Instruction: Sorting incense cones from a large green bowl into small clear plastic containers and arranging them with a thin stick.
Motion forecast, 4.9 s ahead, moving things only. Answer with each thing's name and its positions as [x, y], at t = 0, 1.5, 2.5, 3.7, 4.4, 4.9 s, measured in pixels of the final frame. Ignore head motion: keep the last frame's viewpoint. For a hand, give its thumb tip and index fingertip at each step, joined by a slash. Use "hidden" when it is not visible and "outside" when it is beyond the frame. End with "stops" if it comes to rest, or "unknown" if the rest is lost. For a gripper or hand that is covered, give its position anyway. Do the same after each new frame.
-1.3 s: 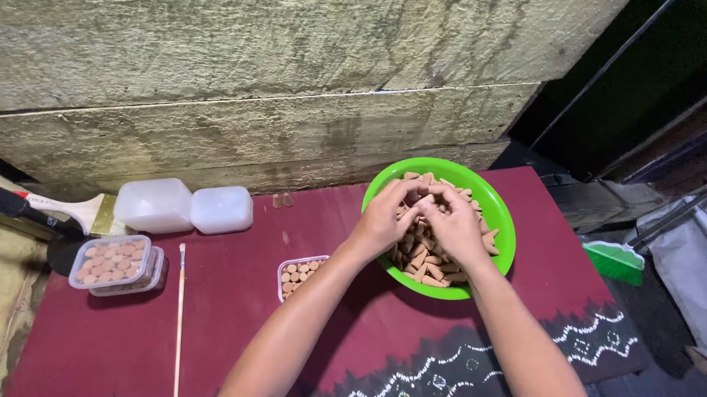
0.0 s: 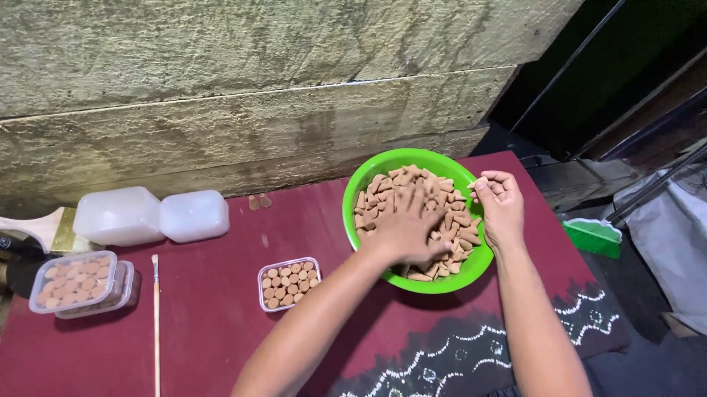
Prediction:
left hand: [457, 245]/[444, 212] [360, 193]/[374, 169] [357, 189]/[361, 166] [432, 240]/[422, 201] [437, 258]/[441, 225] [419, 203]/[414, 176]
right hand: [479, 181]/[486, 172] [479, 185]/[485, 173] [469, 190]/[483, 179] [493, 178]/[489, 183] stops

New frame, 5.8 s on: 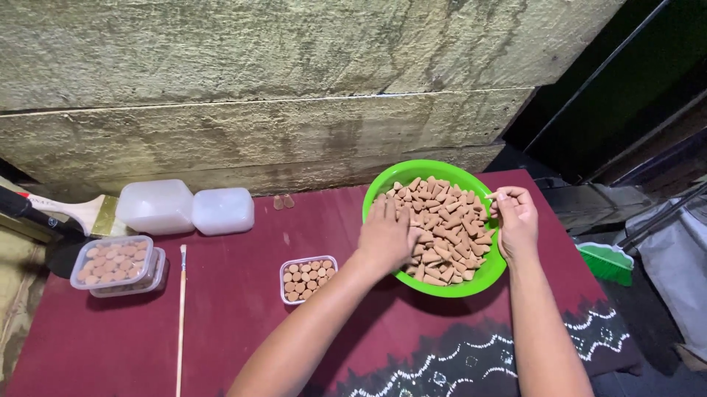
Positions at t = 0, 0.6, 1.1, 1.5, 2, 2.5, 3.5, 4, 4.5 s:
brown incense cone: [493, 195] [493, 198] [493, 198] [430, 206] [401, 180] [390, 171] stops
left hand: [419, 233]/[407, 213] [443, 253]/[462, 234] [415, 199]/[428, 187] [427, 215]/[433, 190] [398, 185]/[403, 176] [388, 178]/[391, 170] [389, 179]/[391, 173] [392, 180]/[392, 167] [393, 180]/[393, 165]
right hand: [500, 193]/[502, 190] [500, 195]/[500, 191] [499, 197]/[501, 191] [436, 213]/[438, 198] [432, 214]/[435, 200] [418, 230]/[420, 216] [419, 244]/[432, 206] [426, 223]/[427, 230] [419, 225]/[417, 202]

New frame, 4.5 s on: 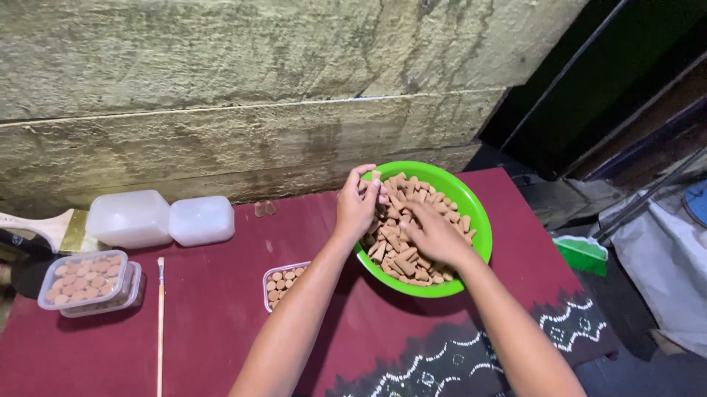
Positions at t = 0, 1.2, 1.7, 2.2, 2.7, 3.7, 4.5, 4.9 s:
brown incense cone: [376, 174] [372, 176] [369, 177] [361, 176] [366, 187] [317, 261] [312, 266] [308, 268]
left hand: [375, 182]/[375, 166] [373, 181]/[372, 170] [372, 182]/[369, 170] [361, 182]/[359, 170] [369, 194]/[362, 171] [293, 328]/[285, 253] [283, 306]/[290, 268] [282, 306]/[292, 271]
right hand: [402, 225]/[399, 203] [405, 227]/[408, 202] [421, 212]/[420, 197] [374, 226]/[374, 215] [410, 212]/[405, 195] [316, 261]/[314, 251] [315, 262]/[318, 253] [313, 265]/[316, 257]

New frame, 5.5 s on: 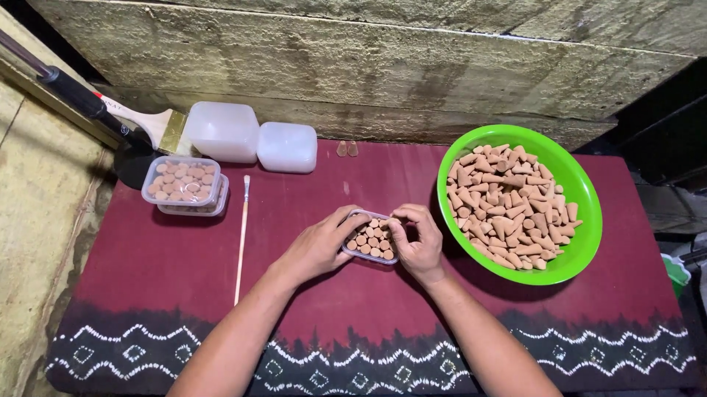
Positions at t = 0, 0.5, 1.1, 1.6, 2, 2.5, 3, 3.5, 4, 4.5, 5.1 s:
left hand: [351, 255]/[368, 220] [360, 257]/[367, 208] [360, 250]/[367, 208] [361, 249]/[366, 207] [356, 248]/[364, 208] [359, 244]/[370, 210] [362, 262]/[364, 212] [351, 252]/[361, 210] [358, 256]/[366, 219] [365, 250]/[369, 233] [357, 247]/[363, 236]
right hand: [391, 220]/[396, 212] [397, 211]/[395, 207] [378, 225]/[373, 217] [373, 226]/[367, 216] [385, 210]/[384, 202] [391, 221]/[391, 210] [386, 222]/[387, 214] [453, 200]/[441, 191] [411, 239]/[402, 224] [391, 250]/[388, 239] [388, 251]/[383, 243]

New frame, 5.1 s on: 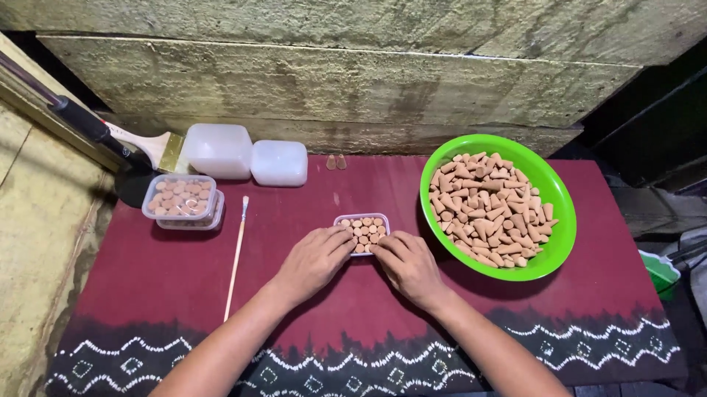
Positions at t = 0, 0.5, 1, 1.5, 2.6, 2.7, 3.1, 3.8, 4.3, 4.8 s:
small clear container of incense cones: [362, 235] [361, 235] [361, 235] [359, 234] [345, 240] stops
clear plastic lid: hidden hidden hidden hidden hidden hidden [279, 158] [278, 155] [319, 175] [348, 233]
left hand: [349, 254]/[354, 243] [349, 262]/[355, 229] [349, 256]/[349, 230] [344, 261]/[350, 222] [267, 195]/[277, 194] [253, 183]/[265, 184] [251, 188]/[261, 186] [256, 191]/[266, 190] [277, 191]/[272, 165] [321, 232]/[329, 209]
right hand: [378, 256]/[373, 249] [370, 258]/[363, 229] [367, 257]/[353, 233] [365, 262]/[363, 214] [360, 207]/[345, 181] [341, 192]/[330, 168] [290, 182]/[292, 155] [291, 177]/[290, 144] [329, 201]/[337, 157] [359, 262]/[366, 212]

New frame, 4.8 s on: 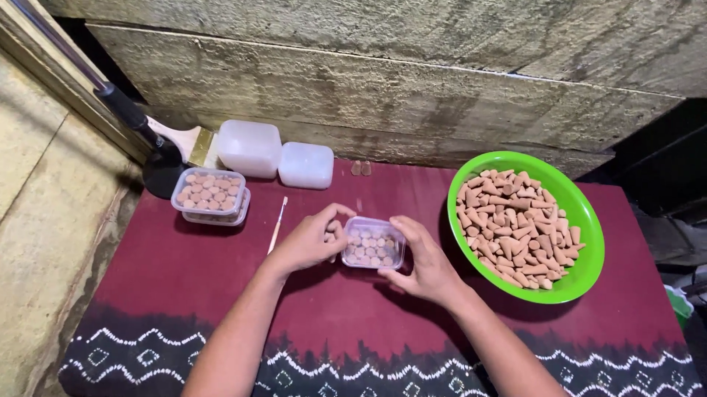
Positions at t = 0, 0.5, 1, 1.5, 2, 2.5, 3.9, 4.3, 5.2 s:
small clear container of incense cones: [372, 248] [370, 248] [369, 249] [370, 248] [369, 249] [370, 250] [375, 218] stops
clear plastic lid: [372, 243] [370, 245] [369, 246] [370, 246] [369, 247] [370, 248] [375, 216] stops
left hand: [346, 240]/[354, 217] [342, 240]/[348, 223] [344, 239]/[357, 222] [351, 261]/[356, 222] [352, 264]/[354, 220] [350, 261]/[352, 215] [359, 195]/[365, 195] [375, 205]/[368, 192] [375, 209]/[366, 186]
right hand: [382, 273]/[393, 223] [381, 271]/[386, 227] [380, 271]/[384, 227] [389, 262]/[387, 224] [387, 264]/[388, 224] [389, 267]/[393, 225] [396, 194]/[384, 190] [374, 209]/[380, 192] [385, 201]/[384, 184]

